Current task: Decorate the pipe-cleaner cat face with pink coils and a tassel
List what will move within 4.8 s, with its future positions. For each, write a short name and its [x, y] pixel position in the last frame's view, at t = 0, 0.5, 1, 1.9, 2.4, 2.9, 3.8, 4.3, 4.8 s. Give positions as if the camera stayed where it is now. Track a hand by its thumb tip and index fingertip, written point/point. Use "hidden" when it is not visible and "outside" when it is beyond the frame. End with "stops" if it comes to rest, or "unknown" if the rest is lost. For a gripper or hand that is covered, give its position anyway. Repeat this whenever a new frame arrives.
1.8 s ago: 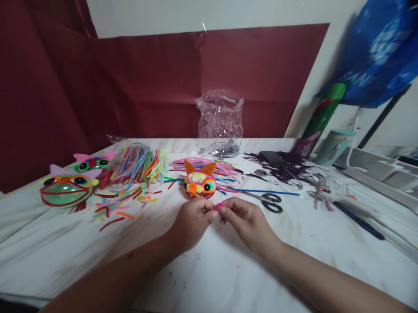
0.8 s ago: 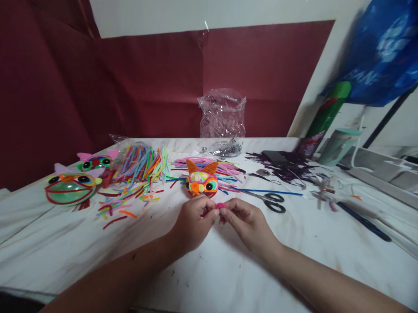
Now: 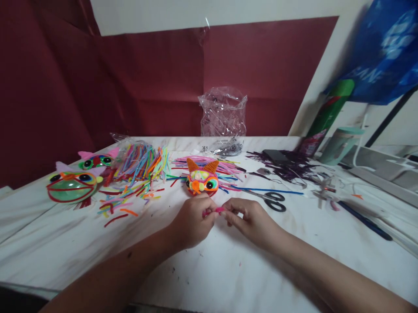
right hand: [223, 212]/[224, 220] [221, 209]/[220, 212] [225, 205]/[227, 213] [222, 208]/[222, 215] [222, 203]/[223, 213] [223, 212]/[225, 220] [223, 210]/[225, 220] [220, 208]/[217, 209] [224, 205]/[225, 215]

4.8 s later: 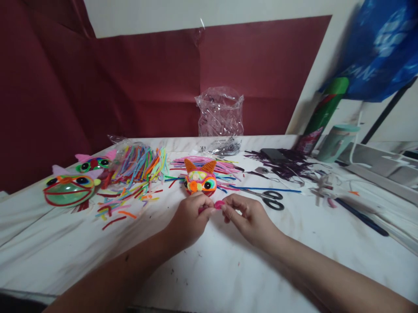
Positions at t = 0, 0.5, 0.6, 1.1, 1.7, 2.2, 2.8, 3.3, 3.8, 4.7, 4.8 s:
right hand: [221, 205]/[223, 215] [219, 211]/[221, 220] [219, 207]/[217, 214] [222, 207]/[224, 217] [217, 208]/[218, 209] [222, 204]/[222, 213] [222, 208]/[224, 216] [216, 211]/[215, 206] [219, 207]/[221, 217] stops

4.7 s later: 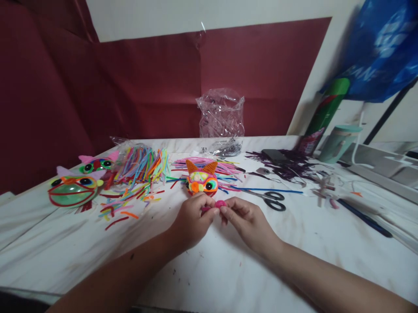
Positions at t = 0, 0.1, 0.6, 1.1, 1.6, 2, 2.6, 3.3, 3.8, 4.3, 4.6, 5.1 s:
pink pipe-cleaner coil: [220, 204] [221, 203] [220, 210] [220, 206] [220, 208] [219, 207] [224, 203] [227, 199] [222, 204] [222, 214] [220, 214] [219, 206]
right hand: [220, 207]/[222, 217] [222, 204]/[224, 215] [222, 213]/[225, 222] [221, 206]/[223, 218] [219, 213]/[220, 220] [217, 211]/[220, 222] [223, 203]/[226, 214] [226, 197]/[230, 212] [221, 207]/[224, 219] [223, 207]/[220, 209] [224, 212]/[225, 219] [220, 211]/[221, 218]

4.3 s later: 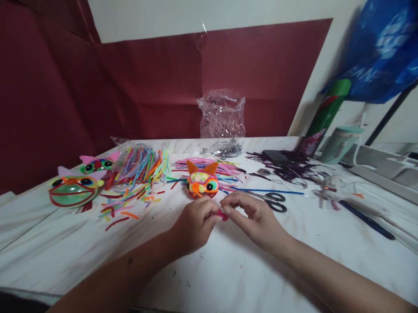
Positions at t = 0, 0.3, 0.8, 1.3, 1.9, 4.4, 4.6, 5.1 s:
pink pipe-cleaner coil: [223, 215] [221, 215] [220, 207] [221, 209] [227, 220] hidden [283, 196] [277, 178]
white hot glue gun: [334, 195] [334, 195] [334, 195] [334, 195] [334, 195] [353, 164] [331, 172] outside
left hand: [218, 214]/[218, 220] [217, 215]/[217, 222] [218, 207]/[213, 212] [219, 211]/[215, 217] [223, 217]/[222, 223] unknown
right hand: [224, 208]/[221, 210] [225, 213]/[226, 220] [220, 212]/[222, 219] [222, 214]/[220, 220] [224, 210]/[227, 222] [337, 176]/[336, 178] [322, 185]/[320, 185] [394, 184]/[377, 181]

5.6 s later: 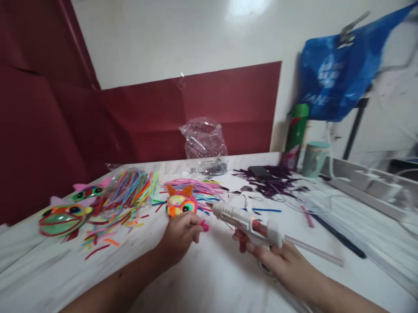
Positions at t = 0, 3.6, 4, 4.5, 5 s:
pink pipe-cleaner coil: [204, 226] [188, 229] [187, 226] [188, 235] [190, 245]
white hot glue gun: [248, 227] [245, 235] [267, 214] [278, 221] [269, 225]
left hand: [202, 227]/[201, 232] [183, 229]/[183, 238] [183, 225]/[181, 235] [186, 233]/[186, 241] [189, 244]/[190, 252]
right hand: [249, 244]/[239, 243] [241, 257]/[232, 250] [265, 225]/[257, 219] [286, 222]/[280, 219] [195, 237]/[193, 245]

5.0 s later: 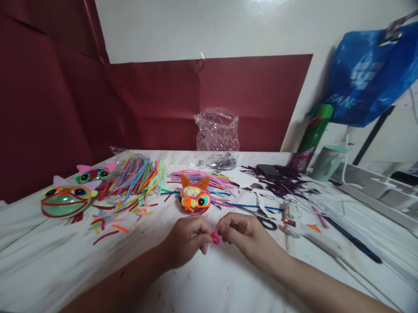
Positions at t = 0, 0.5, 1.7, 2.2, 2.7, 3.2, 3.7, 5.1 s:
pink pipe-cleaner coil: [215, 237] [218, 244] [208, 224] [217, 238] [219, 239] [218, 234] [213, 232] [211, 230]
left hand: [212, 236]/[213, 244] [219, 243]/[217, 247] [206, 222]/[205, 226] [211, 240]/[211, 242] [214, 243]/[213, 245] [210, 237]/[209, 244] [213, 230]/[210, 236] [210, 228]/[207, 230]
right hand: [221, 230]/[219, 238] [218, 236]/[222, 242] [222, 219]/[229, 234] [213, 237]/[216, 236] [216, 238]/[216, 238] [215, 235]/[216, 234] [218, 227]/[219, 232] [217, 229]/[217, 237]

